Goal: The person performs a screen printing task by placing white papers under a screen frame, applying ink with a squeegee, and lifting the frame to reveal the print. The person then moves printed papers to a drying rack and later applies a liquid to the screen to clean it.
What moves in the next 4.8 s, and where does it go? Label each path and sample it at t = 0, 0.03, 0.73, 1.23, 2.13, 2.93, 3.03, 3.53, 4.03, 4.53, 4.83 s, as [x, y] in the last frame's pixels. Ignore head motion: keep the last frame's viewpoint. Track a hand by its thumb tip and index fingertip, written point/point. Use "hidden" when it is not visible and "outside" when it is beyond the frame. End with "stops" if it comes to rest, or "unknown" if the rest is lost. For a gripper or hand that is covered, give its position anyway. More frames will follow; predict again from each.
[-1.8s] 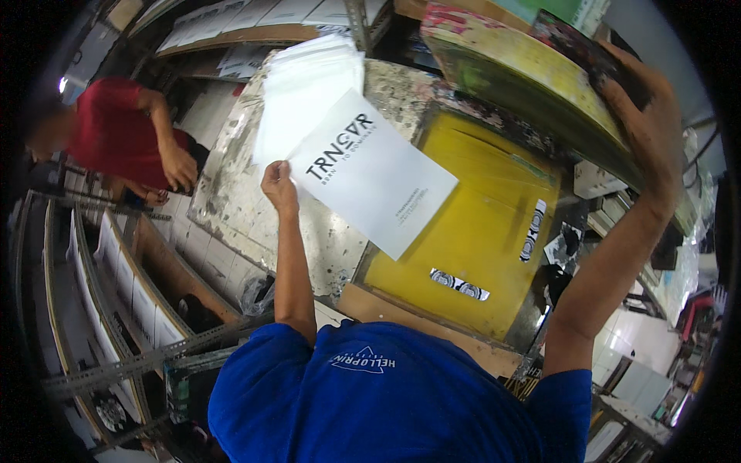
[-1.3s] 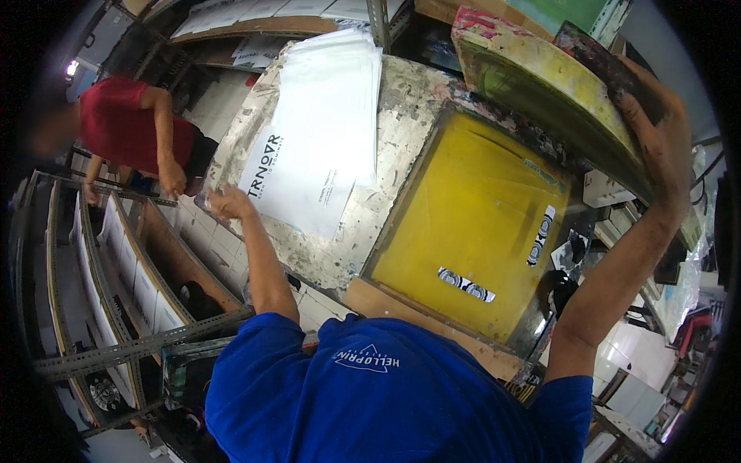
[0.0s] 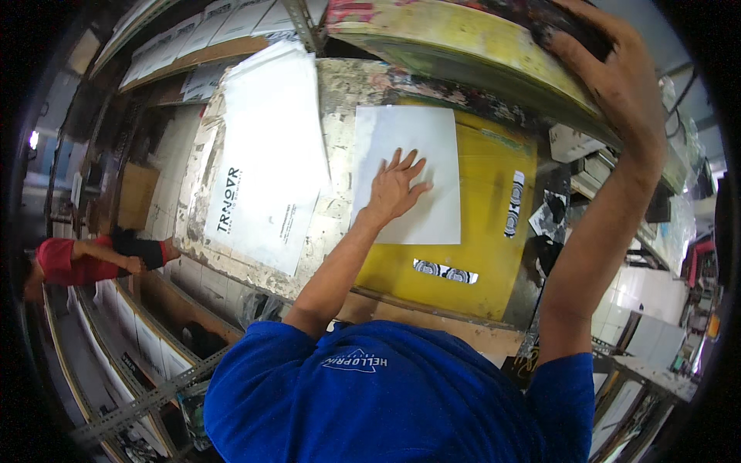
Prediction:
wooden screen printing frame: [486, 64] [488, 63] [514, 69] [507, 94] [453, 185] [444, 185] [446, 183] [450, 185] [459, 181] [491, 92] [490, 70]
ink-stained squeegee: [544, 17] [546, 21] hidden hidden [449, 257] [478, 113] [482, 102] [488, 103] [463, 225] [488, 169] [505, 123]
white sheet: [406, 174] [412, 175] [463, 194] [461, 198] hidden hidden hidden hidden hidden [467, 198] [471, 190]
left hand: [431, 188]/[421, 160] [430, 196]/[423, 165] [460, 234]/[470, 196] [460, 240]/[467, 203] [385, 275]/[362, 237] [386, 282]/[361, 245] [386, 283]/[361, 244] [385, 283]/[361, 247] [382, 240]/[338, 205] [418, 120]/[406, 104] [430, 129]/[424, 118]
right hand: [555, 43]/[550, 14] [548, 40]/[545, 10] [540, 31]/[536, 13] [540, 34]/[537, 17] [446, 261]/[441, 232] [476, 122]/[468, 90] [477, 108]/[470, 81] [490, 114]/[486, 87] [485, 245]/[468, 194] [545, 47]/[538, 5] [541, 19]/outside

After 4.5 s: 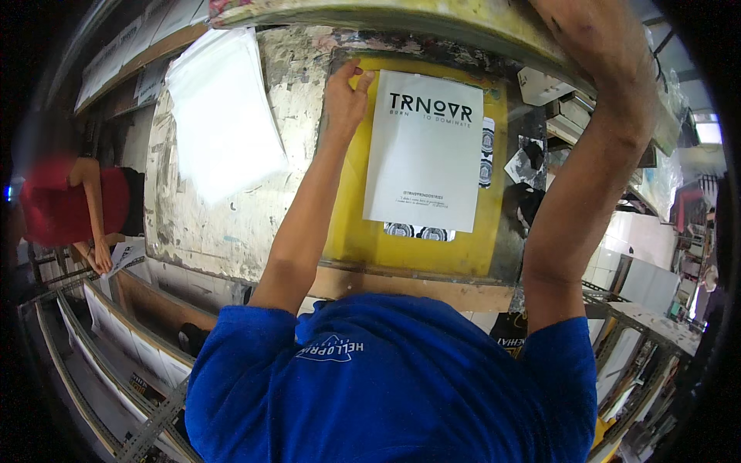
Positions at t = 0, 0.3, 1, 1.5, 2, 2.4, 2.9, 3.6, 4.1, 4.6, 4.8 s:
wooden screen printing frame: [440, 21] [441, 2] outside [455, 1] outside outside outside [464, 12] [419, 120] [421, 139] [422, 137]
ink-stained squeegee: [449, 114] [464, 57] outside outside outside outside hidden hidden [429, 105] [425, 216] [425, 190]
white sheet: [424, 150] [435, 143] [313, 147] [238, 197] [126, 255] stops
white sheet: hidden hidden hidden hidden [219, 119] [327, 131] [421, 133] [429, 150] [406, 215] stops
left hand: [375, 75]/[361, 60] [392, 84]/[384, 73] [226, 152]/[228, 151] [178, 182]/[165, 185] [255, 130]/[250, 125] [357, 171]/[345, 145] [442, 185]/[446, 155] [448, 206]/[455, 176] [360, 201]/[284, 133] [355, 241]/[329, 208] [350, 242]/[330, 212]

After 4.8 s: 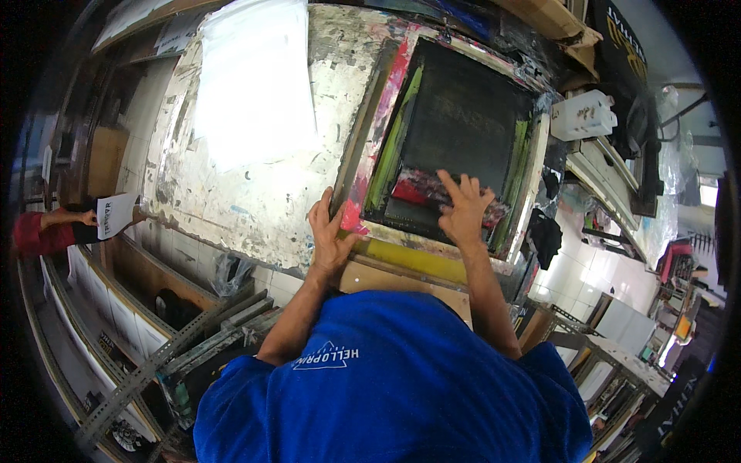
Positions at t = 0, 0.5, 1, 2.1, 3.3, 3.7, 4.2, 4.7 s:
wooden screen printing frame: [452, 145] [442, 143] [444, 143] [540, 68] [541, 26] [528, 27] [532, 24] [538, 22]
ink-stained squeegee: [446, 197] [473, 89] [485, 62] hidden [623, 11] outside outside outside
white sheet: [466, 222] [466, 222] [466, 222] [466, 222] [356, 132] [250, 172] [161, 292] [161, 292]
left hand: [362, 236]/[347, 202] [366, 242]/[346, 208] [368, 243]/[348, 207] [412, 75]/[401, 60] [248, 122]/[246, 122] [171, 190]/[169, 195] [304, 108]/[291, 99] [297, 105]/[290, 101]
right hand: [448, 209]/[442, 170] [475, 100]/[469, 63] [486, 67]/[481, 41] [617, 74]/[602, 18] [626, 20]/outside [626, 29]/[623, 8] [621, 24]/outside [614, 21]/outside

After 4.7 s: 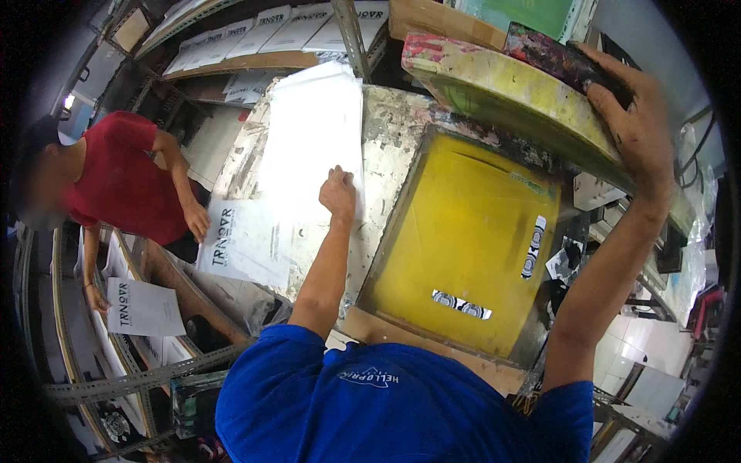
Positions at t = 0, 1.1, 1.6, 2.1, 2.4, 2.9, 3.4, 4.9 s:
wooden screen printing frame: [527, 106] [519, 106] [553, 115] [557, 129] [543, 147] [520, 161] [475, 219] [480, 220]
ink-stained squeegee: [565, 64] [561, 64] hidden hidden hidden [548, 118] [465, 288] [493, 218]
white sheet: [313, 150] [397, 224] [477, 218] [480, 232] [482, 234] [488, 239] stops
left hand: [348, 178]/[342, 173] [432, 247]/[428, 223] [496, 256]/[505, 227] [496, 280]/[509, 251] [480, 269]/[488, 236] [474, 253]/[450, 198] [403, 299]/[385, 262] [397, 301]/[381, 269]
right hand: [588, 84]/[578, 49] [588, 89]/[582, 56] [592, 79]/[572, 56] [589, 85]/[571, 65] [588, 82]/[573, 55] [574, 153]/[575, 106] [468, 296]/[469, 263] [494, 225]/[486, 201]

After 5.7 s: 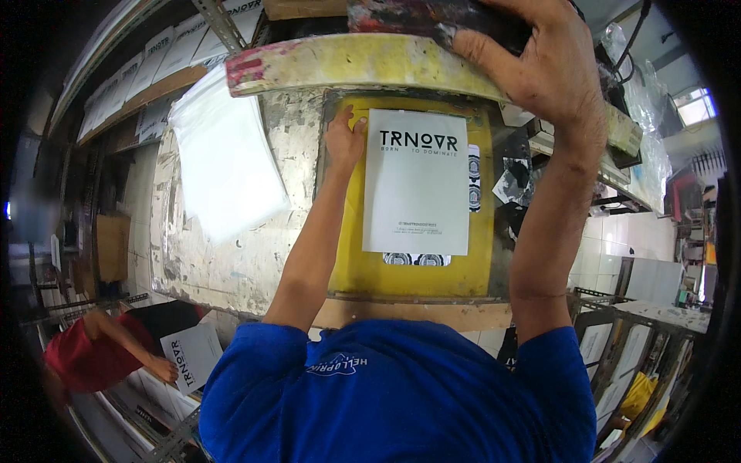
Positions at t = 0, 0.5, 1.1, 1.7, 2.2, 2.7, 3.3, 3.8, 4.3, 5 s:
wooden screen printing frame: [423, 67] [420, 61] [410, 58] [414, 51] [407, 53] [405, 52] [415, 50] [421, 63] [406, 156] [411, 170]
ink-stained squeegee: [428, 19] [459, 8] outside outside outside outside hidden hidden [422, 147] [423, 208]
white sheet: [417, 182] [421, 175] [282, 183] [202, 250] stops
white sheet: hidden hidden hidden hidden [228, 165] [292, 168] [405, 172] [417, 182] [402, 242] [402, 242]
left hand: [365, 119]/[352, 108] [371, 109]/[366, 108] [205, 194]/[204, 196] [166, 237]/[156, 244] [277, 187]/[273, 187] [330, 197]/[324, 188] [425, 215]/[429, 184] [435, 230]/[442, 197] [365, 243]/[289, 178] [353, 274]/[330, 249]
right hand: [468, 44]/outside [452, 18]/outside [474, 8]/outside [496, 20]/outside [489, 12]/outside [493, 13]/outside [453, 5]/outside [449, 10]/outside [461, 178]/[448, 128] [424, 219]/[408, 185]

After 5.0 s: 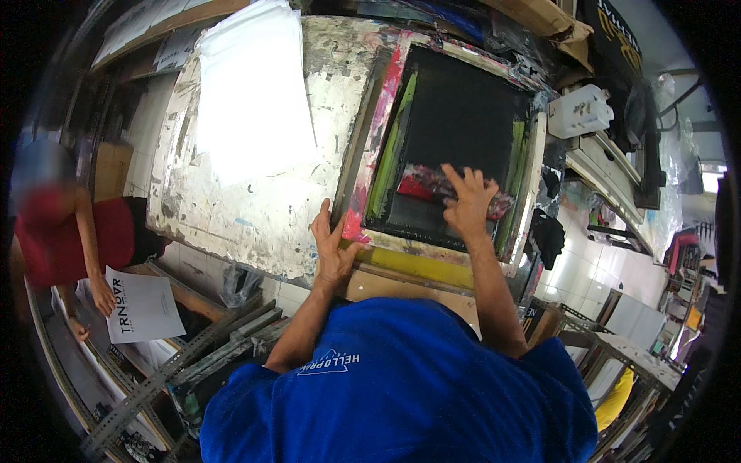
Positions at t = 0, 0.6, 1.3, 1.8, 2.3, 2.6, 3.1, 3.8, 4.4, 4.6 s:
wooden screen printing frame: [452, 150] [442, 153] [454, 148] [493, 139] [546, 52] [544, 36] [508, 34] stops
ink-stained squeegee: [454, 192] [476, 79] [470, 156] [514, 162] [571, 9] [579, 6] [576, 6] [579, 13] [573, 6] [574, 4]
white sheet: [455, 229] [455, 229] [455, 229] [455, 229] [455, 229] [484, 156] [336, 120] [207, 169] stops
white sheet: hidden hidden hidden hidden hidden hidden hidden hidden [250, 100] [332, 122]
left hand: [368, 244]/[349, 212] [371, 251]/[348, 216] [369, 244]/[345, 212] [361, 175]/[308, 135] [418, 83]/[409, 70] [425, 82]/[421, 81] [241, 118]/[241, 118] [169, 187]/[159, 194] [300, 124]/[296, 120] [372, 157]/[362, 138]
right hand: [452, 203]/[446, 165] [476, 83]/[468, 51] [474, 161]/[460, 137] [516, 212]/[529, 149] [586, 45]/outside [591, 42]/outside [596, 39]/[594, 0] [600, 41]/[595, 3] [598, 36]/outside [600, 40]/[596, 3]

